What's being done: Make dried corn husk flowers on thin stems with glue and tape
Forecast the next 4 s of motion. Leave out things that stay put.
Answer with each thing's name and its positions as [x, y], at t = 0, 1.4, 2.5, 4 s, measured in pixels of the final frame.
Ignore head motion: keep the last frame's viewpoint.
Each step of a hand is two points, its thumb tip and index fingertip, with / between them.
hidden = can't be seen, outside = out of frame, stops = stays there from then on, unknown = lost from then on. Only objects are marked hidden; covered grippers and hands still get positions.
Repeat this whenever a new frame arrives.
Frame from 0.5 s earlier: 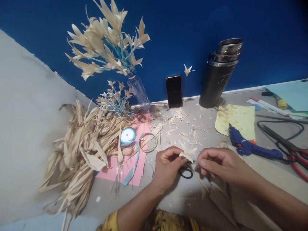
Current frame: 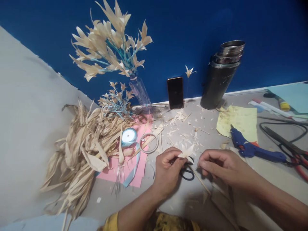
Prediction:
corn husk flower being made: [187, 154] [192, 157] [183, 149] [182, 147]
left hand: [185, 157]/[188, 163] [189, 161]/[192, 165] [183, 156]/[182, 160] [184, 147]/[180, 150]
right hand: [197, 163]/[201, 172] [201, 162]/[199, 165] [180, 109]/[183, 106] [190, 157]/[189, 150]

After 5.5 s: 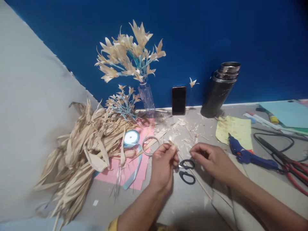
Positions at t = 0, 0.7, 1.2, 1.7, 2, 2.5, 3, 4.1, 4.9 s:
corn husk flower being made: [173, 144] [154, 134] [155, 139] [168, 145] [166, 151] [162, 144] [165, 145] [168, 149] [183, 154]
small black-handled scissors: [182, 169] [184, 156] [183, 160] [186, 157] [180, 164] [181, 165] [181, 166] [186, 160] [191, 169]
left hand: [179, 145]/[174, 153] [155, 139]/[152, 145] [162, 143]/[157, 148] [170, 150]/[164, 152] [161, 153]/[161, 155] [167, 147]/[158, 151] [167, 147]/[162, 153] [175, 150]/[166, 151] [189, 160]/[179, 159]
right hand: [192, 155]/[192, 159] [188, 164]/[189, 165] [182, 172]/[185, 177] [183, 162]/[184, 172] [180, 179]/[183, 183] [178, 180]/[181, 183] [180, 175]/[181, 183] [194, 166]/[193, 164] [186, 162]/[192, 165]

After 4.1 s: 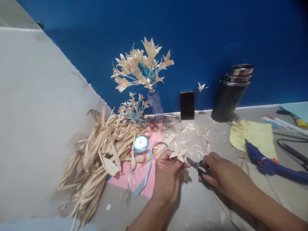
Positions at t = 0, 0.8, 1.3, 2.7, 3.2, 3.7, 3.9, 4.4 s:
corn husk flower being made: [179, 154] [195, 160] [194, 162] [220, 132] [233, 141] [228, 133] [230, 135] [233, 135]
small black-handled scissors: [198, 167] [205, 176] stops
blue hot glue gun: [266, 163] [266, 163] [266, 163] [262, 159] [265, 157] [291, 158] [278, 164] [270, 163]
left hand: [187, 156]/[177, 157] [201, 167]/[191, 165] [203, 169]/[193, 166] [228, 137]/[215, 139] [242, 140]/[225, 141] [239, 137]/[226, 140] [239, 138]/[228, 141] [244, 140]/[231, 143]
right hand: [208, 174]/[206, 171] [199, 169]/[205, 172] [201, 163]/[204, 169] [291, 175]/[267, 163] [280, 166]/[265, 157] [279, 164]/[273, 165] [269, 164]/[268, 168] [259, 162]/[262, 167]

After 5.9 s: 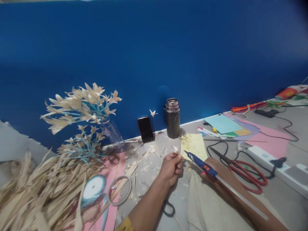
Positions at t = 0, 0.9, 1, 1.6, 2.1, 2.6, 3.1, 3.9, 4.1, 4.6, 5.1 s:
corn husk flower being made: [178, 151] [180, 151] [181, 152] [184, 159] [179, 173] [180, 174] [177, 171] [179, 175] [180, 175] [179, 177] [181, 178]
blue hot glue gun: [205, 168] [203, 168] [197, 167] stops
left hand: [184, 155]/[179, 158] [188, 158]/[181, 159] [189, 159]/[182, 160] [191, 162]/[185, 167] [182, 177]/[179, 180] [184, 179]/[178, 179] [182, 178]/[182, 182] [182, 181]/[177, 187] [183, 179]/[177, 185] [188, 183]/[184, 187] [186, 182]/[177, 185]
right hand: [198, 170]/[206, 175] [213, 164]/[204, 160] [205, 161]/[201, 162] [201, 154]/[198, 156] [199, 169]/[202, 172] [198, 178]/[201, 178] [189, 172]/[192, 172] [194, 179]/[198, 176] [193, 181]/[196, 180] [193, 183]/[197, 185] [194, 184]/[198, 186]

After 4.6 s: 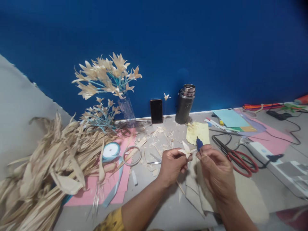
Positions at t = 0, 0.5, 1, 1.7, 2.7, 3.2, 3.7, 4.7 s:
corn husk flower being made: [188, 151] [190, 152] [190, 152] [191, 153] [191, 155] [191, 155] [192, 158] [193, 158]
left hand: [196, 156]/[190, 159] [195, 155]/[184, 157] [196, 157]/[187, 158] [196, 157]/[191, 160] [190, 161]/[190, 168] [188, 160]/[190, 165] [190, 159]/[191, 167] [189, 159]/[192, 168]
right hand: [201, 156]/[204, 159] [201, 157]/[204, 159] [195, 158]/[197, 160] [193, 155]/[195, 158] [196, 158]/[194, 160] [196, 158]/[197, 160] [196, 162]/[196, 162] [192, 160]/[195, 164]

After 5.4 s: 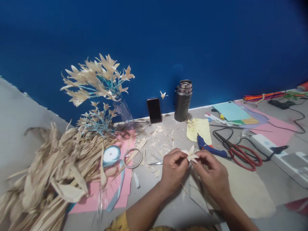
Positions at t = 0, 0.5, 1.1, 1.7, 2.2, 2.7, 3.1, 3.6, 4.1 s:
corn husk flower being made: [191, 156] [194, 157] [196, 158] [195, 158] [190, 153] [176, 148] [174, 146] [177, 153] [168, 167]
left hand: [188, 158]/[190, 164] [188, 161]/[190, 166] [197, 166]/[197, 166] [198, 161]/[194, 164] [192, 155]/[187, 160] [178, 151]/[175, 154] [177, 150]/[172, 153] [175, 155]/[178, 157] [169, 168]/[169, 170]
right hand: [194, 159]/[194, 161] [202, 158]/[199, 156] [204, 160]/[200, 162] [203, 161]/[199, 163] [204, 156]/[202, 158] [181, 149]/[180, 153] [182, 150]/[181, 154] stops

